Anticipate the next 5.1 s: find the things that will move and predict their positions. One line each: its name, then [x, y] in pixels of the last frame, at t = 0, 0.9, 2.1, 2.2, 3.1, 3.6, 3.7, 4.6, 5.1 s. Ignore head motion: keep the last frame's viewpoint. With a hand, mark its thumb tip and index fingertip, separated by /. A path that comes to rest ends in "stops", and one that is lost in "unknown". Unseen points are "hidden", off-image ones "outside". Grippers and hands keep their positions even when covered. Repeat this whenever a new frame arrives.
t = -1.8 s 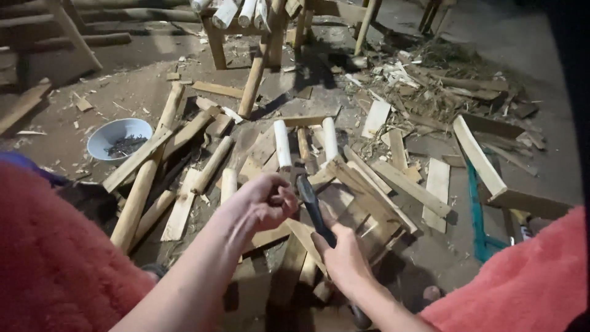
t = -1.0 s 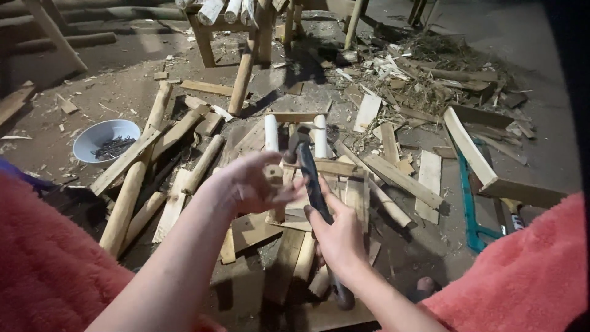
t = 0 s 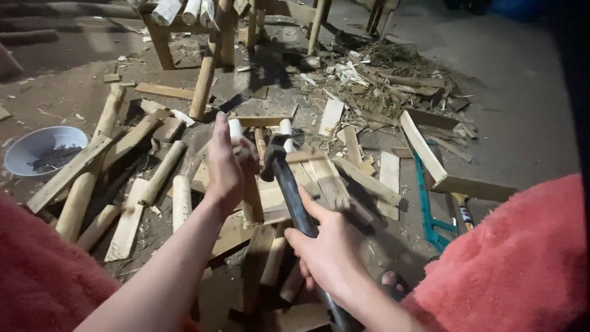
black-handled claw hammer: [302, 221] [293, 189] [318, 186] [325, 144] [306, 225] [348, 135] [328, 162] [312, 243] [329, 228]
round wooden stool leg: [249, 187] [228, 185] [213, 167] [215, 168] [219, 164] [222, 160] [226, 158] [232, 161] [243, 157]
slatted wooden stool seat: [297, 187] [260, 180] [253, 159] [256, 156] [258, 153] [257, 155] [265, 154] [289, 167] [266, 171]
left hand: [217, 118]/[250, 153] [155, 110]/[216, 138] [119, 101]/[187, 129] [128, 100]/[196, 128] [125, 103]/[180, 120] [130, 114]/[185, 120] [128, 108]/[184, 119] [171, 95]/[217, 126] [182, 97]/[204, 109]
right hand: [292, 237]/[299, 190] [282, 209]/[286, 154] [300, 206]/[313, 149] [305, 167]/[324, 101] [307, 242]/[304, 191] [325, 163]/[346, 92] [313, 188]/[327, 125] [309, 259]/[306, 204] [317, 244]/[331, 196]

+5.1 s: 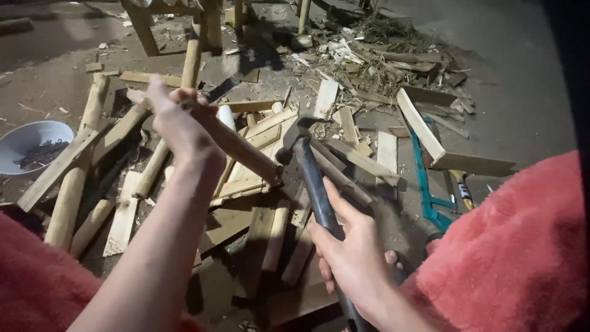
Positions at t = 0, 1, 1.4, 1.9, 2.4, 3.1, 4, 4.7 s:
black-handled claw hammer: [324, 214] [341, 197] [333, 199] [358, 113] [371, 123] [373, 114] [320, 209] [314, 267]
round wooden stool leg: [230, 143] [227, 108] [229, 123] [223, 119] [214, 119] [211, 117] [172, 92] [214, 137]
slatted wooden stool seat: [256, 157] [253, 159] [231, 205] [231, 196] [226, 195] [220, 192] [195, 218] [195, 218]
left hand: [158, 79]/[184, 91] [173, 33]/[180, 45] [212, 41]/[207, 63] [199, 50]/[192, 56] [188, 53]/[180, 64] [186, 41]/[180, 52] [94, 76]/[86, 96] [163, 126]/[163, 125]
right hand: [313, 231]/[326, 180] [317, 217]/[323, 214] [319, 222]/[321, 212] [324, 149]/[362, 64] [346, 139]/[375, 63] [333, 140]/[371, 49] [298, 200]/[307, 156] [297, 245]/[299, 257]

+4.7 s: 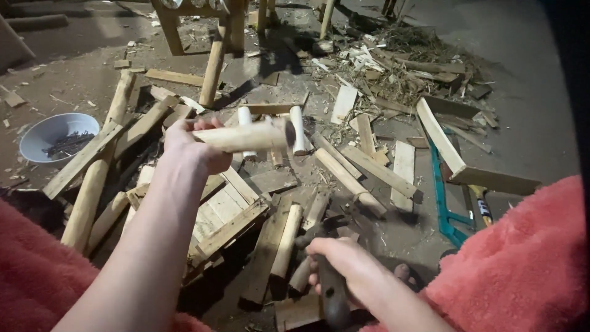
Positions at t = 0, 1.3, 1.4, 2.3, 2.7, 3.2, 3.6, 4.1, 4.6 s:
black-handled claw hammer: [327, 272] [314, 268] [314, 265] [317, 259] [323, 254] [352, 221] [337, 231] [337, 241] [343, 240]
round wooden stool leg: [238, 137] [294, 152] stops
slatted wooden stool seat: [217, 214] [205, 207] [205, 207] [226, 130] [275, 112] [282, 173] [283, 171] [282, 195] [281, 203]
left hand: [189, 124]/[190, 123] [172, 229]/[168, 221] [173, 218]/[171, 228] [199, 118]/[192, 124] [225, 105]/[232, 118] [260, 167]/[249, 181] [263, 167]/[236, 174] [253, 186]/[228, 189] [261, 185]/[233, 189]
right hand: [312, 249]/[312, 261] [303, 254]/[301, 259] [302, 253]/[300, 259] [306, 247]/[302, 253] [311, 239]/[312, 224] [358, 175]/[342, 207] [332, 189]/[329, 217] [328, 205]/[328, 232] [329, 204]/[328, 228]

